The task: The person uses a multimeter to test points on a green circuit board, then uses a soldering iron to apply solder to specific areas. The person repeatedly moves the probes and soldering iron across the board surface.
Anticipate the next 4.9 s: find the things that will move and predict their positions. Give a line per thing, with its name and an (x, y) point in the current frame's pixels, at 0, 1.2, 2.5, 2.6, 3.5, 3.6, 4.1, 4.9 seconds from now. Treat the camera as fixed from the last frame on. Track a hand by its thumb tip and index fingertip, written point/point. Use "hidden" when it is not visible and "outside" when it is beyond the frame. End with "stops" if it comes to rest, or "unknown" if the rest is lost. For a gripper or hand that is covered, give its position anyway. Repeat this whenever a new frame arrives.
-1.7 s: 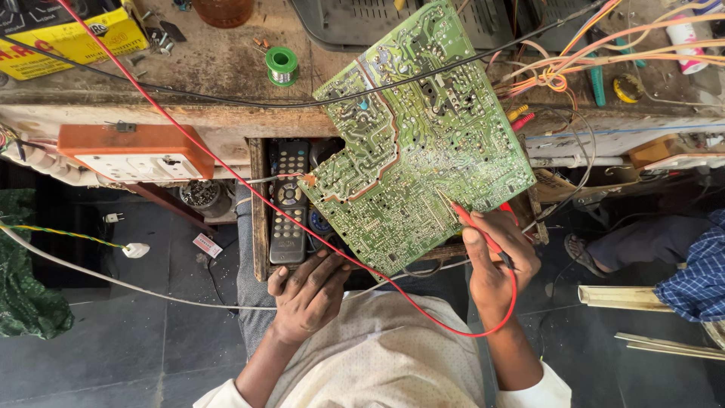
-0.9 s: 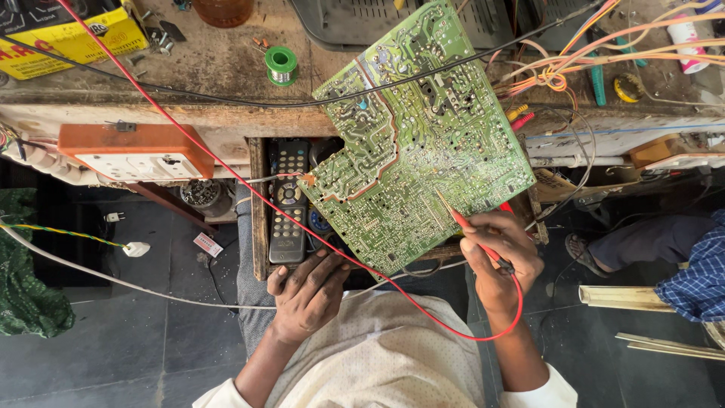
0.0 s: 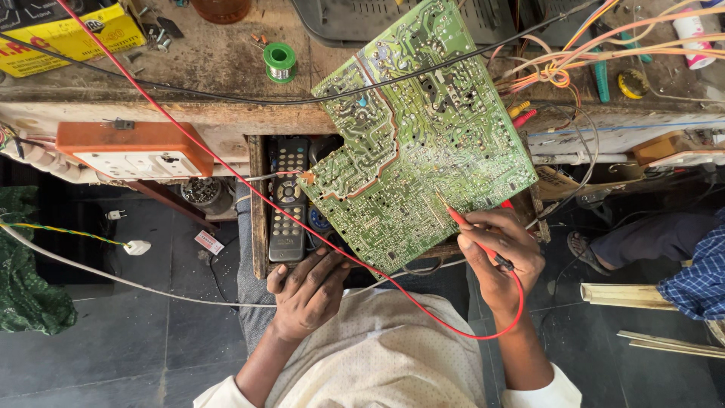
red multimeter probe: (470, 231) (475, 242) (472, 254) (471, 253) (467, 257) (467, 260) (472, 258) (528, 231)
left hand: (339, 270)/(347, 266) (337, 270)/(345, 267) (335, 270)/(345, 265) (335, 270)/(345, 265) (334, 268)/(345, 265) (336, 268)/(345, 265) (337, 269)/(346, 265) (336, 285)/(338, 285)
right hand: (461, 237)/(463, 228) (465, 251)/(470, 244) (472, 263)/(473, 253) (469, 262)/(471, 252) (463, 270)/(465, 261) (464, 273)/(467, 266) (471, 272)/(473, 261) (526, 246)/(525, 233)

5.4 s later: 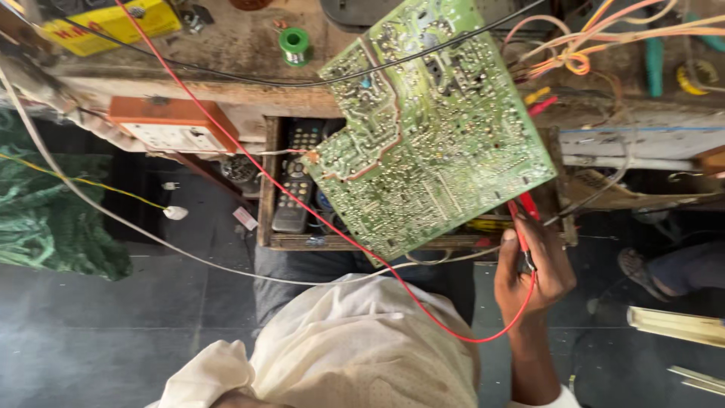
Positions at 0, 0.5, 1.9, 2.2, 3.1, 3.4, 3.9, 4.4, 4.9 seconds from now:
red multimeter probe: (520, 232) (516, 234) (484, 233) (487, 242) (472, 222) (481, 228) (471, 213) (476, 227) (501, 254)
left hand: (371, 334)/(362, 333) (408, 332)/(402, 326) (377, 262)/(383, 265) stops
right hand: (515, 232)/(522, 218) (513, 243)/(526, 229) (480, 245)/(491, 237) (484, 250)/(488, 247) (465, 232)/(471, 226) (478, 240)/(486, 233) (468, 224)/(477, 212) (474, 241)/(472, 236) (490, 261)/(502, 250)

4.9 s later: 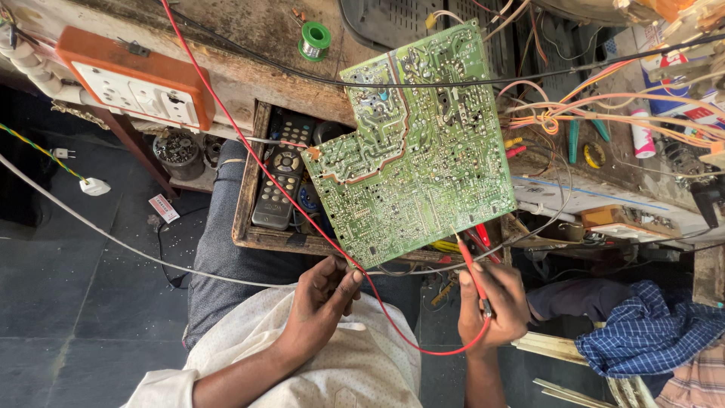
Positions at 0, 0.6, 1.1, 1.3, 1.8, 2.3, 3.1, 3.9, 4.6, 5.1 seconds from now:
red multimeter probe: (471, 267) (462, 255) (465, 261) (469, 287) (387, 309) (307, 296) (363, 295) (387, 267) (383, 263) (335, 255)
small thin metal pin: hidden hidden hidden hidden hidden hidden hidden (438, 272) (412, 265) (463, 208)
left hand: (357, 275)/(359, 280) (360, 277)/(360, 281) (366, 275)/(364, 283) (367, 280)/(366, 297) (402, 351)/(399, 325) (343, 317)/(343, 320) (385, 316)/(382, 324) (407, 283)/(411, 292) (394, 278)/(398, 280) (350, 263)/(360, 276)
right hand: (460, 274)/(474, 264) (451, 260)/(465, 247) (460, 274)/(469, 260) (464, 289)/(474, 280) (416, 345)/(415, 314) (632, 230)/(651, 202) (627, 202)/(627, 187) (446, 289)/(455, 281) (422, 275)/(423, 258) (467, 212)/(471, 206)

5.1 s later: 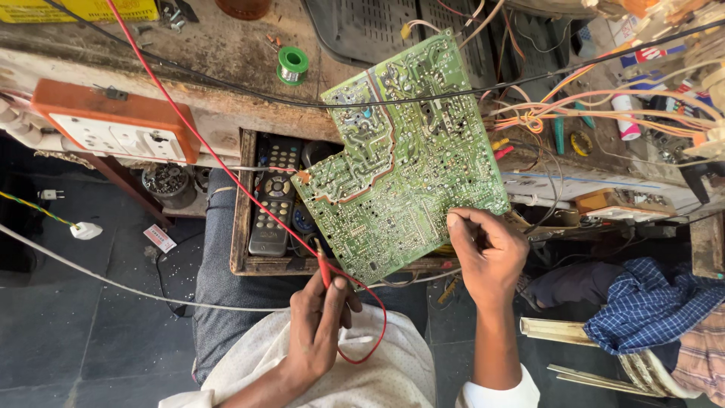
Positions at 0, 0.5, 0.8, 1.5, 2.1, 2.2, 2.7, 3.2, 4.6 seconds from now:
left hand: (340, 279)/(352, 290) (361, 286)/(339, 242) (361, 287)/(339, 243) (363, 286)/(347, 252) (362, 286)/(344, 247) (363, 285)/(350, 256) (364, 286)/(350, 251) (365, 285)/(352, 263) (363, 286)/(346, 249)

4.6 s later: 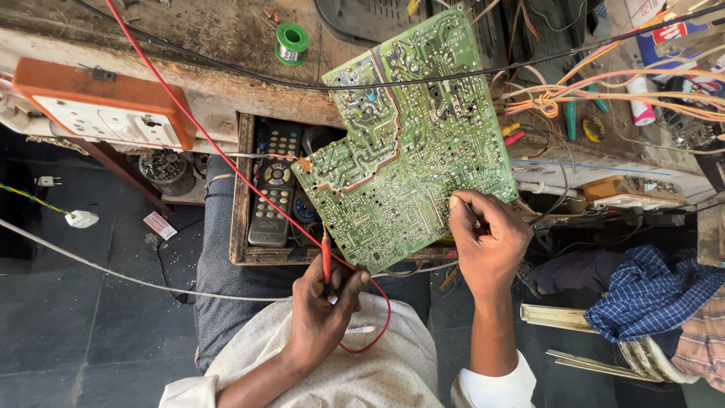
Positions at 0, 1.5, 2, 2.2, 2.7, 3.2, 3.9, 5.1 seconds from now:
left hand: (365, 276)/(347, 238) (366, 277)/(350, 245) (366, 278)/(346, 238) (365, 279)/(341, 233) (365, 279)/(352, 248) (365, 279)/(345, 237) (365, 278)/(352, 255) (365, 279)/(352, 245)

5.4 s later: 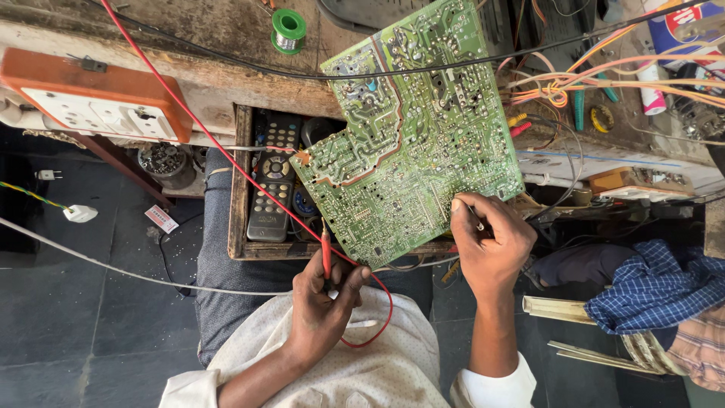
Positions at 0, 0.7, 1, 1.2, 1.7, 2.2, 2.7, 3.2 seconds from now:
red multimeter probe: (326, 252) (324, 253) (324, 256) (322, 251) (253, 262) hidden hidden hidden
left hand: (366, 272)/(350, 240) (364, 270)/(352, 262) (364, 272)/(350, 276) (363, 269)/(344, 276) (269, 284)/(298, 290) outside/(45, 180) outside outside
right hand: (458, 201)/(464, 195) (459, 202)/(465, 193) (486, 204)/(491, 198) (614, 205)/(609, 206) (643, 123)/(662, 116) (708, 106)/(720, 94) (696, 13)/outside outside/(681, 1)

